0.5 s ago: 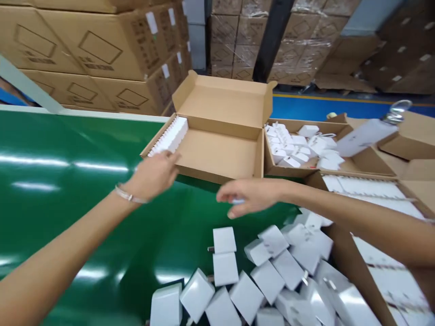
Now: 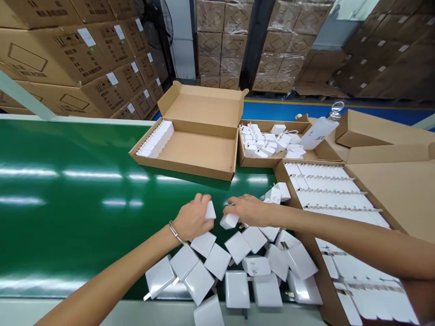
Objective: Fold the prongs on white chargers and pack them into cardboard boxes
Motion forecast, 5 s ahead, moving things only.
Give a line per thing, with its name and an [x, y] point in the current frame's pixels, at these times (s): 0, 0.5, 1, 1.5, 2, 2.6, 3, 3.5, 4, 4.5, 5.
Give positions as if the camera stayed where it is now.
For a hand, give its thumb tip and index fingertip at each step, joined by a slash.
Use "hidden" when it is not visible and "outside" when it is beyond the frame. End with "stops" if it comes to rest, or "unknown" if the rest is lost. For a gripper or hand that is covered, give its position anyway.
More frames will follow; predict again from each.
white charger: [210, 211] [194, 213] [188, 209] [174, 208] [145, 213] [139, 215] [158, 153] [167, 141] [171, 142] stops
white charger: [230, 220] [205, 210] [196, 202] [176, 199] [156, 201] [146, 205] [169, 148] [168, 136] [173, 137] stops
white charger: hidden [250, 214] [228, 200] [178, 190] [162, 187] [152, 193] [180, 141] [170, 132] [174, 132] stops
white charger: hidden hidden hidden hidden hidden hidden hidden hidden hidden [269, 199] [169, 207]
white charger: hidden hidden hidden hidden hidden hidden hidden hidden hidden [274, 191] [188, 198]
left hand: [211, 215]/[210, 200] [189, 197]/[187, 208] [185, 206]/[198, 196] [169, 214]/[167, 194] [159, 217]/[143, 195] [148, 197]/[145, 192] [139, 169]/[146, 167] [161, 177]/[163, 177] [167, 173]/[165, 169] [270, 203]/[268, 192] [170, 198]/[166, 195]
right hand: [240, 217]/[230, 215] [226, 208]/[210, 198] [231, 213]/[224, 197] [175, 207]/[177, 181] [167, 182]/[147, 193] [157, 187]/[136, 199] [172, 136]/[160, 138] [169, 146]/[166, 127] [198, 151]/[187, 140] [279, 198]/[267, 182] [198, 200]/[198, 190]

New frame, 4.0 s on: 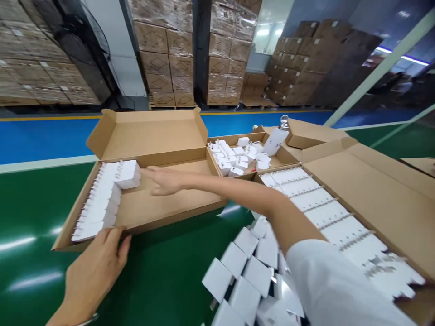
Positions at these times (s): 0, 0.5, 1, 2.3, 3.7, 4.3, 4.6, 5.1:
white charger: hidden [260, 223] [139, 298] outside outside outside outside [128, 206]
white charger: hidden [261, 209] [167, 265] [136, 304] [149, 298] [124, 323] [132, 307] [127, 197]
white charger: hidden hidden hidden outside outside outside outside [126, 216]
left hand: [128, 237]/[123, 230] [264, 230]/[258, 215] [139, 284]/[130, 277] outside outside outside outside [71, 299]/[83, 291]
right hand: [169, 193]/[151, 181] [268, 217]/[252, 203] [184, 263]/[180, 246] [161, 297]/[139, 272] [134, 309]/[112, 304] [124, 317]/outside [134, 295]/outside [133, 220]/[114, 203]

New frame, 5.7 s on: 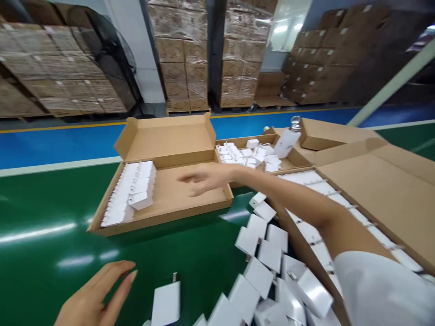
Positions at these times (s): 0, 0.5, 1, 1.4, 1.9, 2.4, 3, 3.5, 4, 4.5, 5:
white charger: [247, 241] [247, 237] [178, 260] [187, 250] [206, 253] [136, 317] outside outside outside [157, 180] [160, 179]
white charger: [258, 199] [257, 201] [209, 252] [200, 251] [215, 250] [147, 293] [127, 295] [115, 311] outside [157, 174] [160, 172]
white charger: hidden hidden hidden hidden [248, 230] [156, 259] [144, 268] [133, 284] [142, 297] [156, 168] [160, 166]
left hand: [140, 281]/[140, 264] [241, 242]/[237, 222] [183, 247]/[177, 250] [186, 242]/[185, 233] [198, 254]/[215, 242] [132, 323]/[149, 277] outside/[101, 284] outside/[91, 299] [79, 299]/[95, 298] [144, 214]/[148, 218] [157, 213]/[160, 206]
right hand: [190, 198]/[178, 182] [262, 205]/[256, 200] [215, 244]/[205, 244] [208, 242]/[196, 237] [255, 239]/[242, 227] [167, 259]/[159, 253] [139, 274]/[125, 279] [140, 273]/[99, 306] [145, 280]/[119, 280] [163, 184]/[156, 162] unknown

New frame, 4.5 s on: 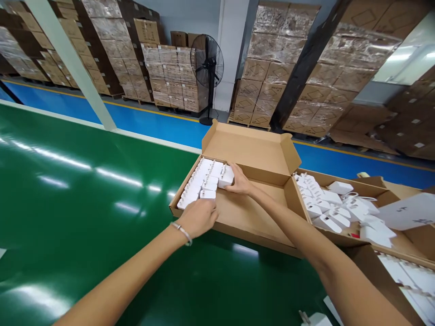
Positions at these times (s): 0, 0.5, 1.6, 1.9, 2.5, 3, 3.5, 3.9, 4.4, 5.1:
white charger: hidden outside [280, 293] [289, 304] [322, 323] outside [199, 210] [175, 236] outside outside
white charger: hidden [362, 312] [302, 294] [330, 319] [338, 322] outside [218, 202] [196, 224] [178, 317] outside
white charger: hidden hidden [396, 314] [396, 314] [380, 312] [294, 286] [251, 185] [225, 185] [226, 190] [226, 190]
left hand: [215, 212]/[214, 217] [229, 219]/[230, 211] [267, 298]/[269, 268] [290, 281]/[276, 291] [301, 314]/[325, 301] outside/[215, 300] [189, 214]/[210, 191] [164, 235]/[193, 214] outside/[184, 270] outside/[182, 296]

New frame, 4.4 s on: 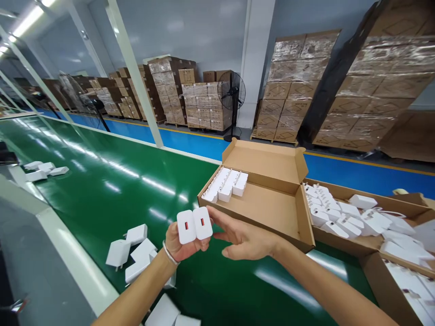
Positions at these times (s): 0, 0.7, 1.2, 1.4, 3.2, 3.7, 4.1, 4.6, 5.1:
white charger: [186, 226] [193, 238] [197, 241] [198, 239] [226, 199] [224, 202] stops
white charger: [202, 223] [209, 231] [214, 231] [215, 230] [229, 192] [226, 197] stops
white charger: hidden hidden hidden hidden [175, 269] [175, 269] [175, 269] [186, 284] [189, 249]
white charger: hidden hidden hidden hidden [217, 258] [217, 258] [217, 258] [227, 280] [212, 228]
left hand: [178, 224]/[205, 215] [186, 239]/[203, 227] [191, 247]/[208, 214] [193, 246]/[210, 223] [225, 203]/[231, 190] [221, 202]/[222, 195] unknown
right hand: [221, 257]/[203, 210] [219, 248]/[206, 229] [222, 242]/[210, 229] [230, 246]/[214, 227] [253, 210]/[247, 204] [229, 208]/[226, 207] [227, 204]/[225, 203] [242, 279]/[222, 271] [213, 232]/[213, 223]

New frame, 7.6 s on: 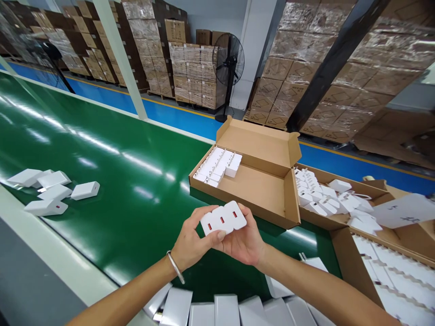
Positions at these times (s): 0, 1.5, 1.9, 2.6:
white charger: [210, 225] [230, 185] stops
white charger: [222, 220] [232, 180] stops
white charger: [235, 216] [235, 175] stops
white charger: hidden [191, 237] [206, 227] [230, 230]
white charger: hidden [323, 272] [240, 248] [238, 223]
left hand: [220, 226]/[219, 210] [189, 223]/[200, 228] [204, 213]/[213, 221] [229, 215]/[229, 211]
right hand: [238, 206]/[218, 213] [333, 288]/[309, 260] [243, 266]/[233, 228] [247, 229]/[227, 215]

